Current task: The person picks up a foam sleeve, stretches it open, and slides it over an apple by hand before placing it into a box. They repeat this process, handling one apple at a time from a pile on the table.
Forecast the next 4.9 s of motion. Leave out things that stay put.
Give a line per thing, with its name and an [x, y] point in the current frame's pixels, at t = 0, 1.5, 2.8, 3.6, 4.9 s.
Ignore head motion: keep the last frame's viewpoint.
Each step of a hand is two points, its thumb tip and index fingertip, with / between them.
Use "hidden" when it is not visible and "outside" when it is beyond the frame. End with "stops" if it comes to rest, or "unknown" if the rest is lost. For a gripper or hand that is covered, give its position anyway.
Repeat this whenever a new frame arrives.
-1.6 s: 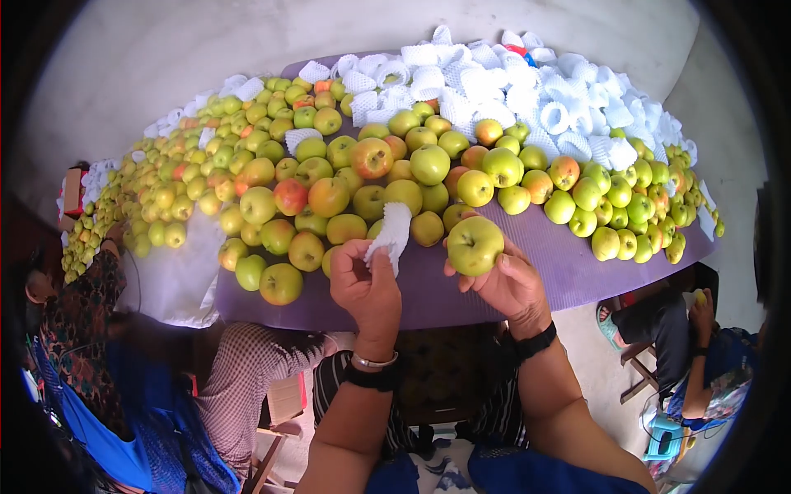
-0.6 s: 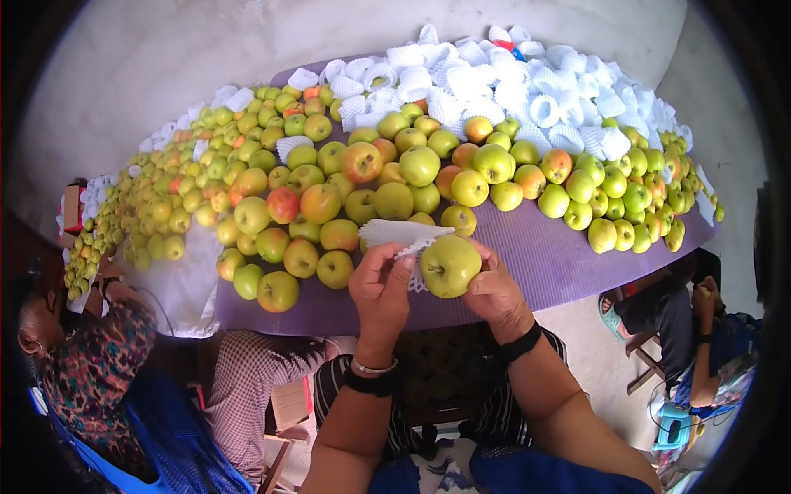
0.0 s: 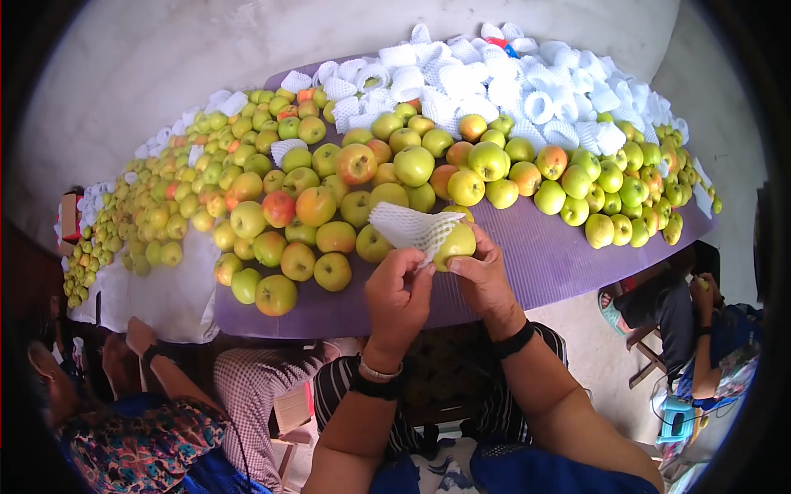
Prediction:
green apple: [452, 245] [424, 244] [425, 255] [433, 256] [435, 259]
white foam net sleeve: [414, 230] [422, 227] [435, 249] [437, 255] [432, 258]
left hand: [427, 267]/[423, 261] [420, 262]/[395, 229] [430, 274]/[407, 230] [439, 274]/[417, 234] [419, 271]/[410, 227]
right hand: [446, 264]/[446, 219] [450, 257]/[456, 231] [470, 244]/[482, 227] [458, 253]/[457, 233] [453, 253]/[459, 223]

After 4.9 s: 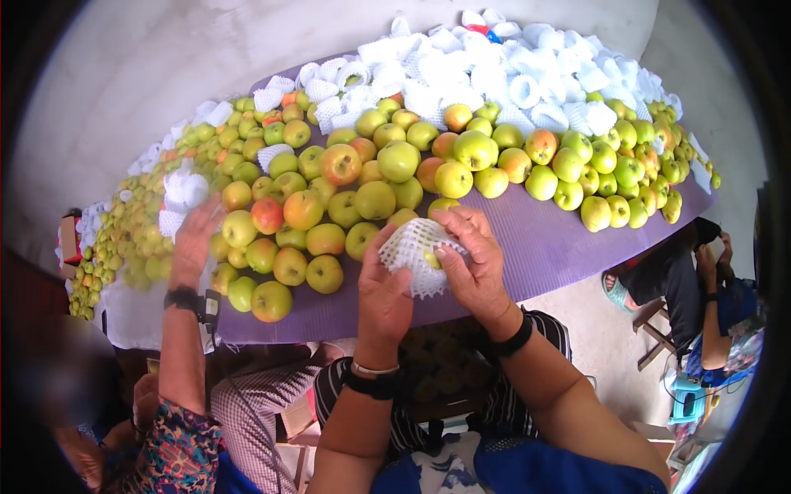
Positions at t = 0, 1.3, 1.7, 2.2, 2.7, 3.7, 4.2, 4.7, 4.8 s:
green apple: [420, 256] [431, 248] [416, 249] [399, 259] [419, 278] [420, 371] [423, 374] [421, 389] [421, 389]
white foam net sleeve: [418, 256] [428, 254] [416, 254] [399, 262] [406, 279] [417, 371] [422, 375] [421, 391] [421, 391]
left hand: [404, 270]/[394, 225] [403, 267]/[406, 227] [381, 254]/[408, 227] [363, 255]/[392, 228] [369, 257]/[408, 250] [393, 351]/[416, 353] [356, 332]/[377, 338] [358, 324]/[372, 325] [361, 324]/[374, 324]
right hand: [439, 248]/[443, 217] [460, 222]/[447, 225] [460, 232]/[453, 226] [439, 254]/[432, 227] [415, 312]/[408, 233] [434, 364]/[420, 336] [425, 372]/[422, 359] [418, 392]/[416, 377] [419, 390]/[415, 377]

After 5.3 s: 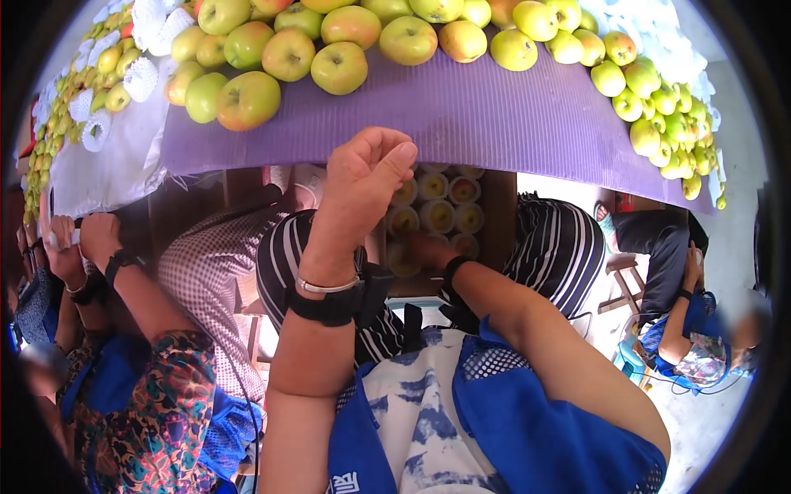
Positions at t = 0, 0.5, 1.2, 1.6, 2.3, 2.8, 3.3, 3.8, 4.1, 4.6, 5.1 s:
green apple: [402, 257] [403, 255] [402, 258] [402, 257] [403, 238] [405, 239] hidden hidden hidden hidden hidden
white foam net sleeve: [402, 259] [403, 257] [402, 261] [402, 260] [403, 240] [404, 242] hidden hidden hidden hidden hidden
white foam net sleeve: hidden hidden hidden hidden hidden hidden hidden outside outside [500, 34] [515, 76]
right hand: [403, 261]/[399, 239] [406, 258]/[400, 234] [407, 259]/[400, 237] [407, 259]/[400, 238] [404, 237]/[404, 216] [407, 225]/[407, 221] [568, 79]/[557, 71] outside outside [532, 49]/[531, 35] [504, 84]/[510, 58]

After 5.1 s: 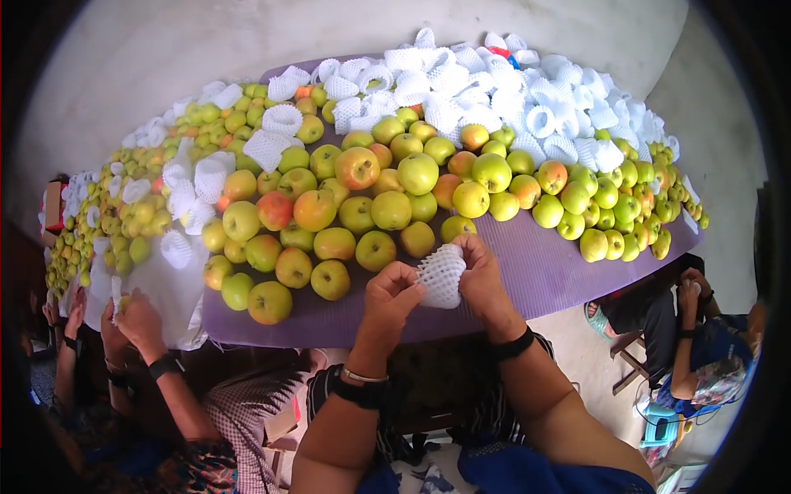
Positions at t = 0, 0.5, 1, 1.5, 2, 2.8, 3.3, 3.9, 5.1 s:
white foam net sleeve: [441, 275] [456, 268] [458, 298] [454, 279] [425, 246] [431, 260] [427, 282] [416, 282] [407, 319]
left hand: [424, 288]/[417, 285] [416, 278]/[415, 274] [442, 278]/[454, 279] [420, 272]/[432, 274] [406, 264]/[417, 265] [418, 270]/[416, 260] [421, 286]/[412, 277] [443, 304]/[413, 256] [355, 285]/[381, 306]
right hand: [444, 271]/[446, 248] [475, 255]/[480, 242] [467, 274]/[462, 279] [478, 262]/[477, 258] [478, 258]/[486, 251] [462, 259]/[459, 245] [423, 309]/[443, 244] [406, 319]/[401, 296] [399, 326]/[409, 318]

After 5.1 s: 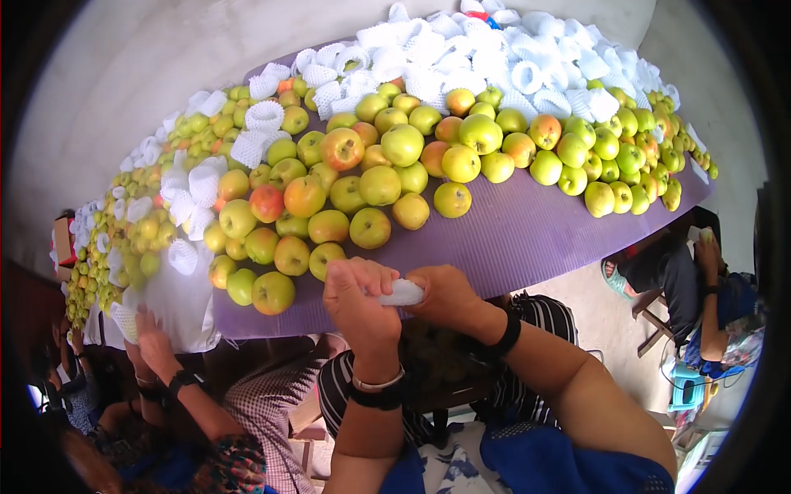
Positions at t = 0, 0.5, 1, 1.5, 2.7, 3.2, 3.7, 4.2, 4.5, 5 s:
white foam net sleeve: [398, 293] [399, 310] [408, 311] [391, 294] [384, 257] [383, 266] [340, 253] [377, 235] [381, 235] [394, 233]
yellow apple: [461, 163] [461, 163] [461, 163] [461, 163] [461, 163] [458, 163] [480, 171] [448, 269] [429, 308] [435, 248]
left hand: [336, 262]/[367, 280] [344, 294]/[368, 317] [318, 301]/[362, 334] [319, 281]/[382, 275] [345, 261]/[348, 246] [350, 268]/[348, 258] [326, 268]/[316, 264] [377, 246]/[364, 255] [391, 249]/[376, 255] [404, 250]/[399, 243]
right hand: [398, 301]/[409, 293] [392, 310]/[408, 305] [397, 318]/[405, 310] [394, 310]/[396, 301] [471, 177]/[484, 172] [454, 162]/[463, 158] [501, 178]/[482, 160] [486, 292]/[427, 236] [471, 330]/[410, 274] [459, 271]/[423, 229]

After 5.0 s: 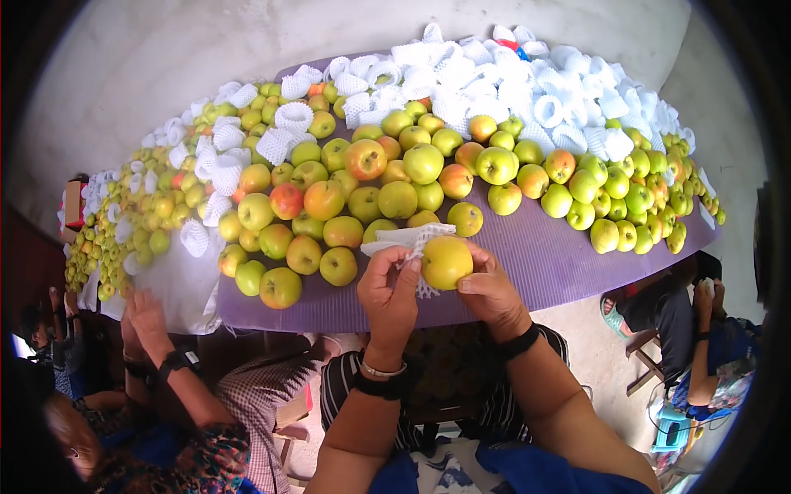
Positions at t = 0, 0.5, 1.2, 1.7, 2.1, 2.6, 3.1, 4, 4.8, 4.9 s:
white foam net sleeve: [408, 245] [418, 233] [423, 232] [428, 233] [427, 231] [439, 246] [445, 247] [443, 255] stops
yellow apple: [446, 262] [446, 251] [440, 251] [440, 252] [437, 247] [441, 260] [457, 256] stops
left hand: [415, 262]/[411, 255] [429, 272]/[424, 264] [416, 257]/[424, 240] [402, 254]/[418, 240] [394, 251]/[419, 234] [419, 268]/[416, 241] [424, 268]/[413, 235] [431, 274]/[416, 238] stops
right hand: [464, 287]/[435, 245] [434, 285]/[440, 234] [435, 275]/[453, 236] [455, 262]/[457, 251] [443, 272]/[444, 264] [477, 249]/[490, 222] [476, 250]/[487, 240] [472, 251]/[468, 235] [461, 263]/[465, 232] [457, 262]/[463, 232]

